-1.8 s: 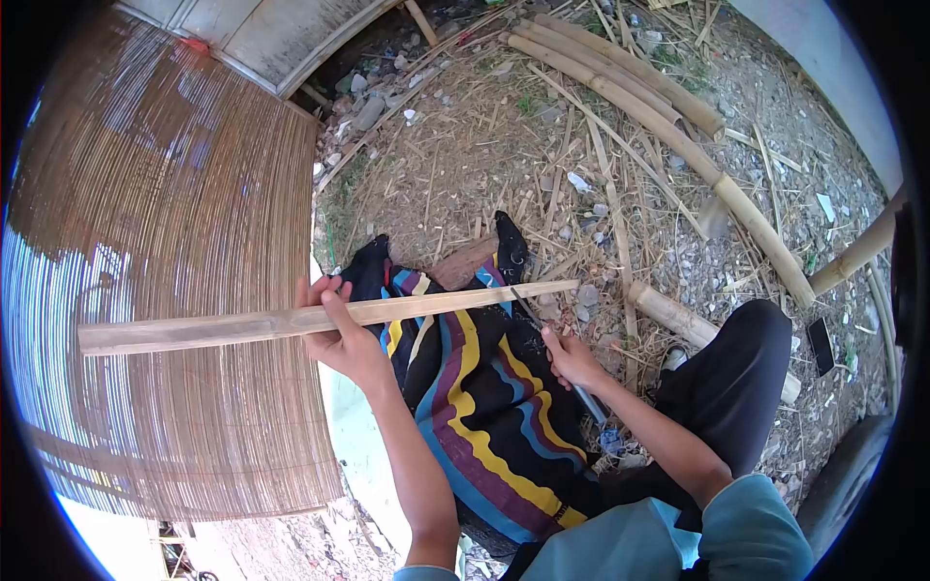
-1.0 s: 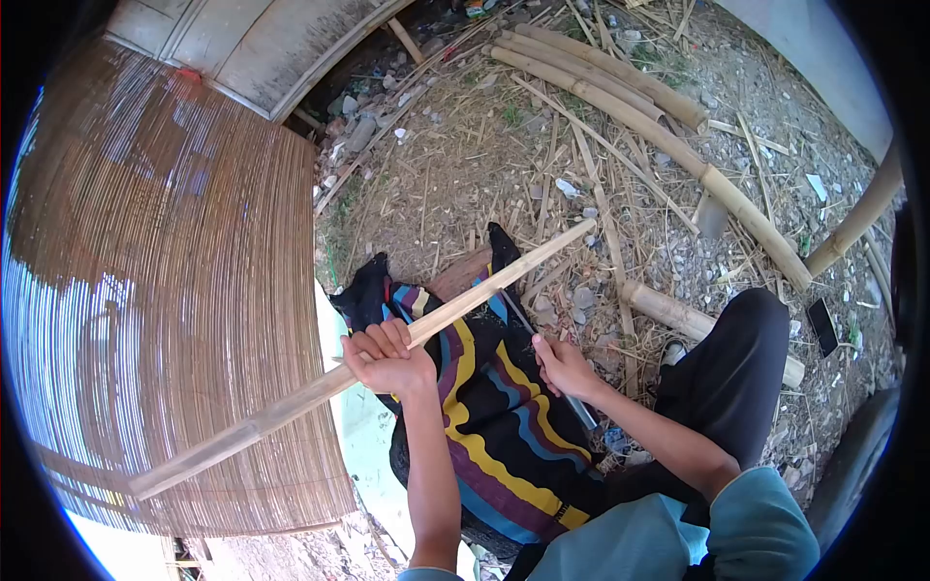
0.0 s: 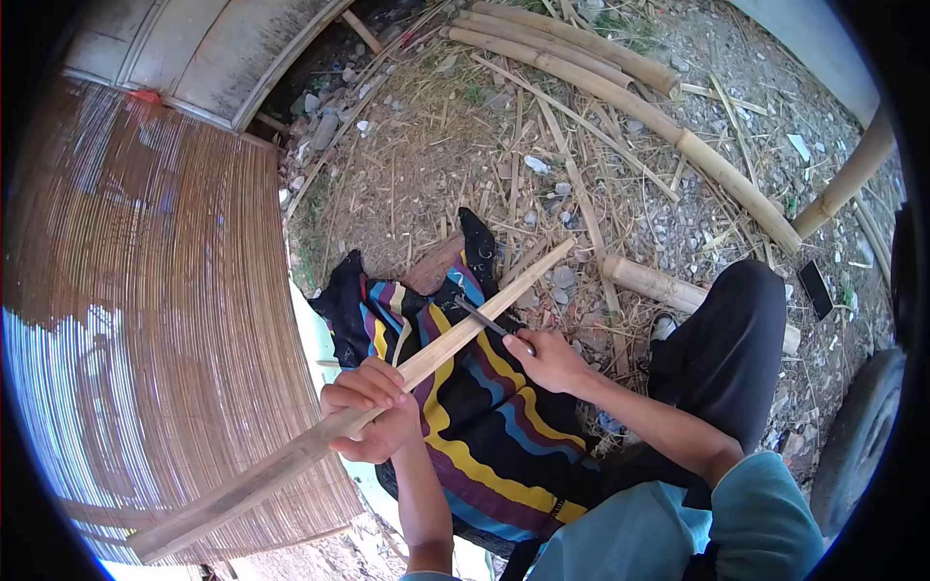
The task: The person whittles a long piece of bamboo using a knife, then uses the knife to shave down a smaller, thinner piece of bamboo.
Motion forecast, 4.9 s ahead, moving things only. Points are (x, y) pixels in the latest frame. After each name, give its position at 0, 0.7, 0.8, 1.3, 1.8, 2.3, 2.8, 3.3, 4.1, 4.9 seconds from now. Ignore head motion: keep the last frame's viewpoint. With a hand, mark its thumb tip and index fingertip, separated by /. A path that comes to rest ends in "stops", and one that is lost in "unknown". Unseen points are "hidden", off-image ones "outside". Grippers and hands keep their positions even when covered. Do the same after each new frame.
long flat bamboo strip: (411, 372) (405, 387) (403, 387) (405, 397) (362, 443) (358, 442) (356, 439) (398, 391) stops
knife with metal handle: (509, 336) (490, 360) (483, 378) (481, 389) (467, 398) (474, 393) (485, 379) (489, 372) (538, 322) (506, 334)
left hand: (322, 442)/(369, 408) (318, 412)/(373, 420) (317, 409)/(372, 421) (329, 410)/(372, 423) (333, 405)/(382, 428) (333, 402)/(373, 418) (332, 395)/(374, 421) (324, 389)/(366, 413) (333, 385)/(367, 411) (328, 375)/(360, 400)
right hand: (511, 336)/(523, 351) (486, 362)/(502, 373) (479, 380)/(493, 385) (472, 390)/(491, 386) (458, 405)/(479, 398) (468, 398)/(486, 392) (480, 381)/(497, 378) (478, 374)/(496, 374) (529, 314)/(543, 323) (496, 337)/(507, 328)

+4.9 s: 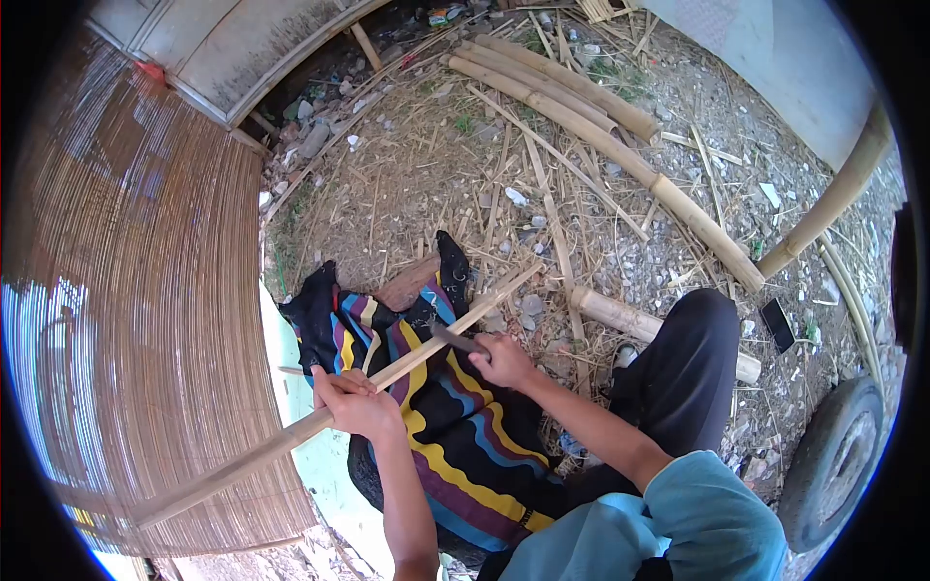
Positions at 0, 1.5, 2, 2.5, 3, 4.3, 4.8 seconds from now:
long flat bamboo strip: (381, 381) (323, 407) (334, 408) (326, 412) (345, 414) (380, 422) (349, 412)
knife with metal handle: (478, 349) (445, 375) (450, 361) (442, 381) (456, 354) (498, 328) (466, 348)
left hand: (312, 365)/(341, 393) (299, 373)/(337, 388) (340, 377)/(383, 382) (321, 375)/(364, 396) (345, 377)/(395, 392) (386, 373)/(415, 398) (348, 361)/(387, 392)
right hand: (469, 350)/(479, 344) (435, 374)/(448, 371) (445, 365)/(453, 365) (431, 385)/(451, 382) (455, 357)/(463, 364) (493, 330)/(495, 344) (465, 350)/(472, 359)

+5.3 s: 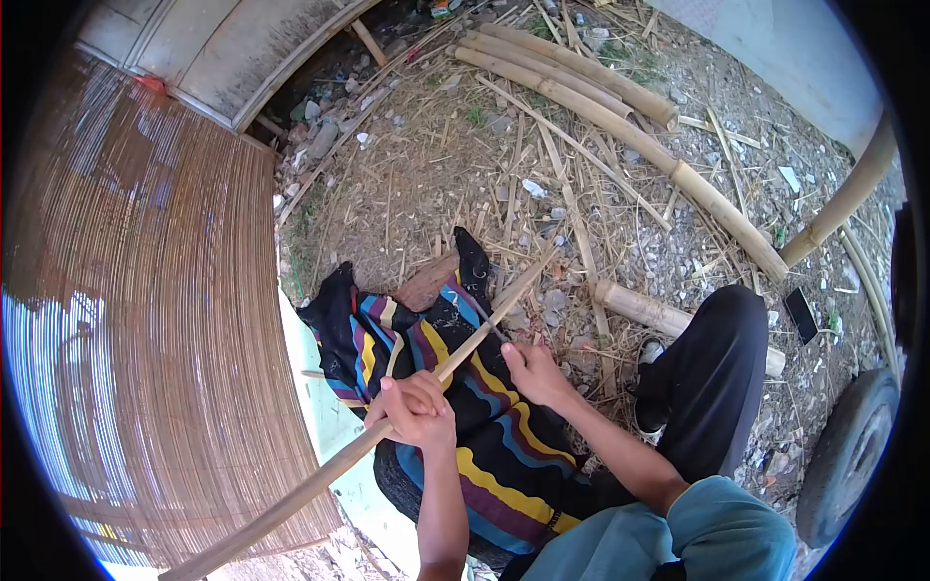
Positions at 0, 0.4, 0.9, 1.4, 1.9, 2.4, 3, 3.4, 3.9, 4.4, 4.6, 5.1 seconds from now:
long flat bamboo strip: (378, 431) (382, 431) (372, 424) (347, 419) (364, 436) (381, 439) (388, 436) (376, 434) (350, 419) (346, 438) (322, 455) (339, 458)
knife with metal handle: (504, 340) (509, 344) (498, 362) (471, 361) (478, 394) (554, 330) (493, 375) (552, 332) (537, 349) (498, 362) (478, 382) (518, 352)
left hand: (380, 380)/(416, 411) (403, 383)/(409, 408) (393, 375)/(404, 405) (345, 368)/(374, 400) (365, 382)/(399, 414) (384, 382)/(419, 414) (388, 384)/(418, 408) (370, 389)/(406, 402) (342, 390)/(385, 367) (376, 384)/(374, 372) (306, 444)/(360, 407) (322, 421)/(372, 423)
right hand: (503, 343)/(509, 358) (507, 344)/(517, 360) (497, 366)/(504, 375) (464, 365)/(472, 358) (473, 397)/(486, 396) (545, 322)/(555, 340) (486, 377)/(498, 381) (540, 322)/(551, 345) (532, 336)/(537, 363) (491, 374)/(501, 353) (471, 392)/(485, 373) (507, 357)/(519, 348)

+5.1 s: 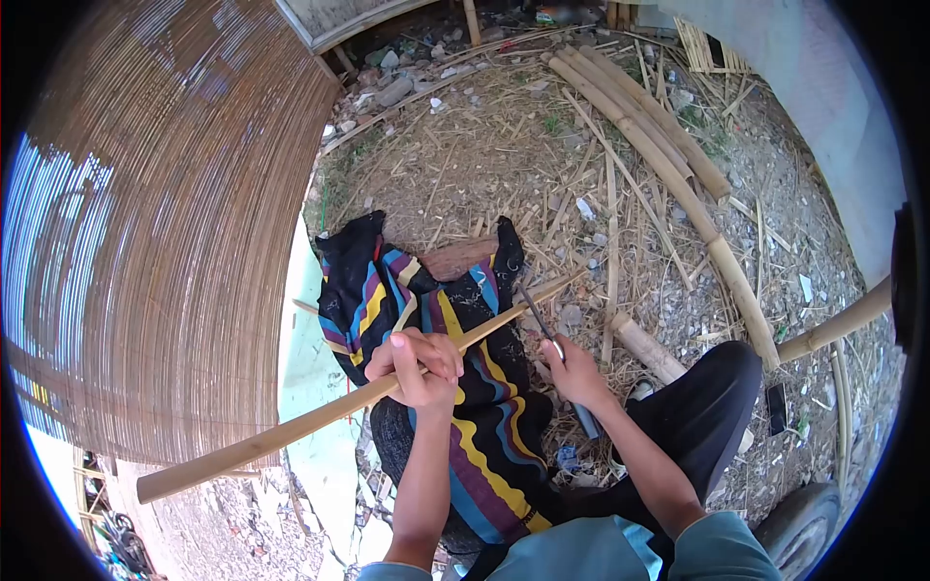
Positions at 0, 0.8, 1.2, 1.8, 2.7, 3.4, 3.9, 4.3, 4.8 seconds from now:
long flat bamboo strip: (384, 385) (400, 403) (392, 393) (388, 388) (402, 399) (431, 340) (464, 310) (479, 301) (489, 294)
knife with metal handle: (554, 341) (568, 340) (510, 350) (559, 334) (574, 331) (524, 326) (558, 304) (556, 303) (560, 291)
left hand: (383, 339)/(433, 356) (411, 348)/(449, 375) (406, 337)/(443, 363) (394, 336)/(429, 367) (412, 350)/(438, 376) (354, 336)/(392, 359) (325, 318)/(356, 350) (323, 304)/(349, 338) (316, 294)/(338, 325)
right hand: (545, 342)/(552, 339) (565, 337)/(567, 342) (512, 355)/(518, 360) (560, 325)/(560, 335) (568, 317)/(567, 333) (521, 322)/(527, 330) (557, 296)/(556, 311) (554, 288)/(553, 302) (564, 288)/(562, 301)

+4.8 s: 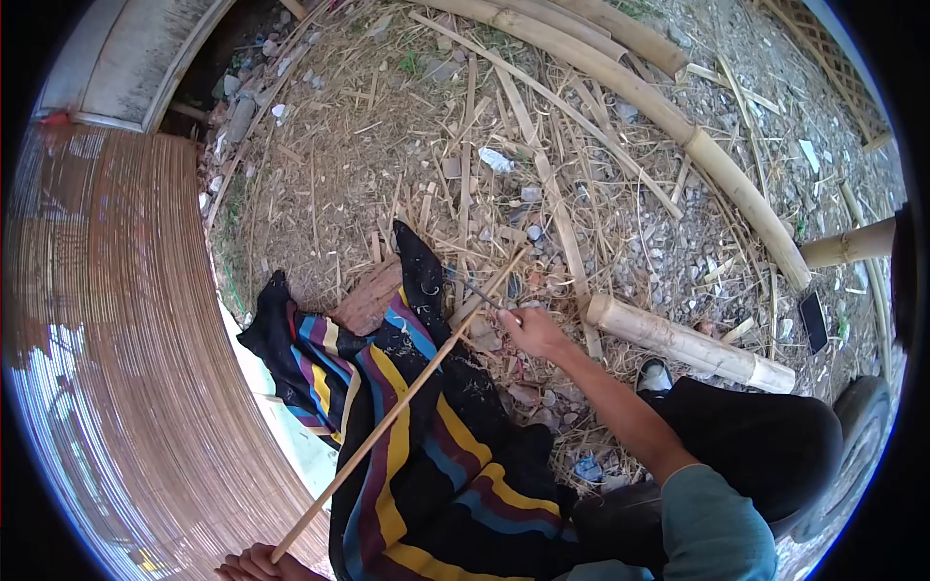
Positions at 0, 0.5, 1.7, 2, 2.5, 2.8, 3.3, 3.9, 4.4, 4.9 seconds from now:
long flat bamboo strip: (392, 414) (396, 416) (325, 512) (333, 503) (327, 544) (329, 554) (329, 543) (330, 532) (330, 517) (332, 519)
knife with metal handle: (501, 309) (519, 317) (585, 345) (578, 369) (598, 452) (576, 455) (520, 455) (564, 419) (533, 461) (531, 431)
left hand: (221, 574)/outside outside (225, 564)/(267, 568) (351, 419)/(393, 422) (323, 504)/(381, 524) (357, 504)/(401, 526) (365, 489)/(405, 514) (362, 477)/(399, 505) (362, 467)/(400, 491) (360, 468)/(395, 491)
right hand: (503, 309)/(510, 316) (508, 308)/(520, 320) (572, 326)/(588, 337) (564, 352)/(569, 372) (581, 456)/(586, 450) (564, 465)/(565, 461) (530, 467)/(531, 457) (560, 419)/(556, 425) (533, 456)/(530, 475) (533, 439)/(529, 448)

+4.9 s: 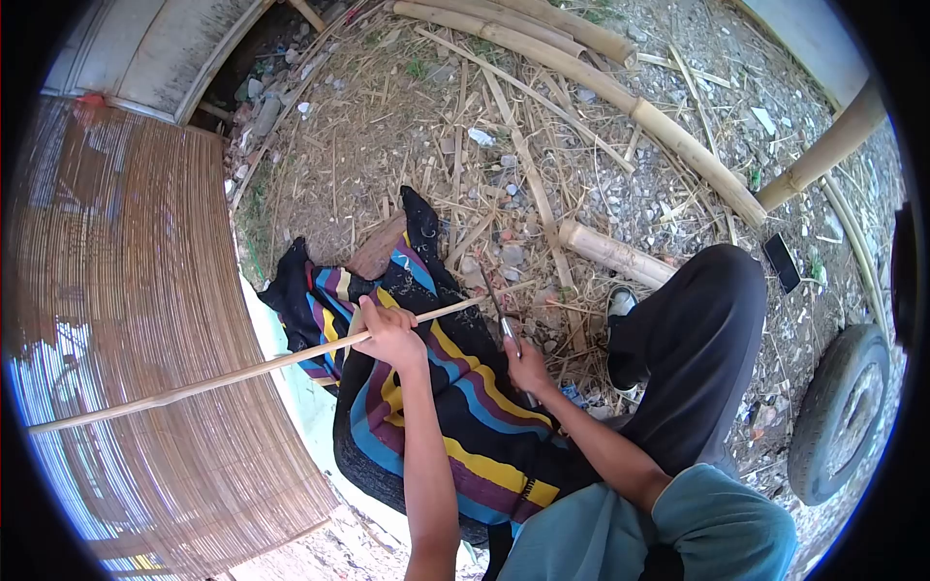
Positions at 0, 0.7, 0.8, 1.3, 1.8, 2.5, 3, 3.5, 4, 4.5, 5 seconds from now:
long flat bamboo strip: (331, 346) (329, 351) (332, 358) (334, 347) (333, 347) (336, 352) (337, 346) (334, 346) (328, 352) (326, 369) (326, 366)
knife with metal handle: (507, 328) (502, 325) (487, 330) (504, 318) (507, 326) (531, 318) (535, 314) (550, 322) (493, 328) (477, 338) (494, 334)
left hand: (362, 294)/(386, 319) (353, 301)/(371, 328) (360, 304)/(382, 331) (371, 291)/(392, 323) (357, 296)/(380, 323) (365, 299)/(386, 322) (371, 293)/(389, 325) (377, 290)/(392, 325) (370, 297)/(388, 327) (363, 312)/(384, 338) (365, 309)/(385, 338)
right hand: (508, 332)/(507, 348) (502, 327)/(506, 342) (489, 334)/(497, 342) (505, 321)/(502, 337) (507, 326)/(510, 336) (527, 316)/(531, 337) (528, 311)/(534, 335) (548, 314)/(551, 342) (497, 335)/(499, 359) (479, 347)/(489, 353) (490, 338)/(497, 355)

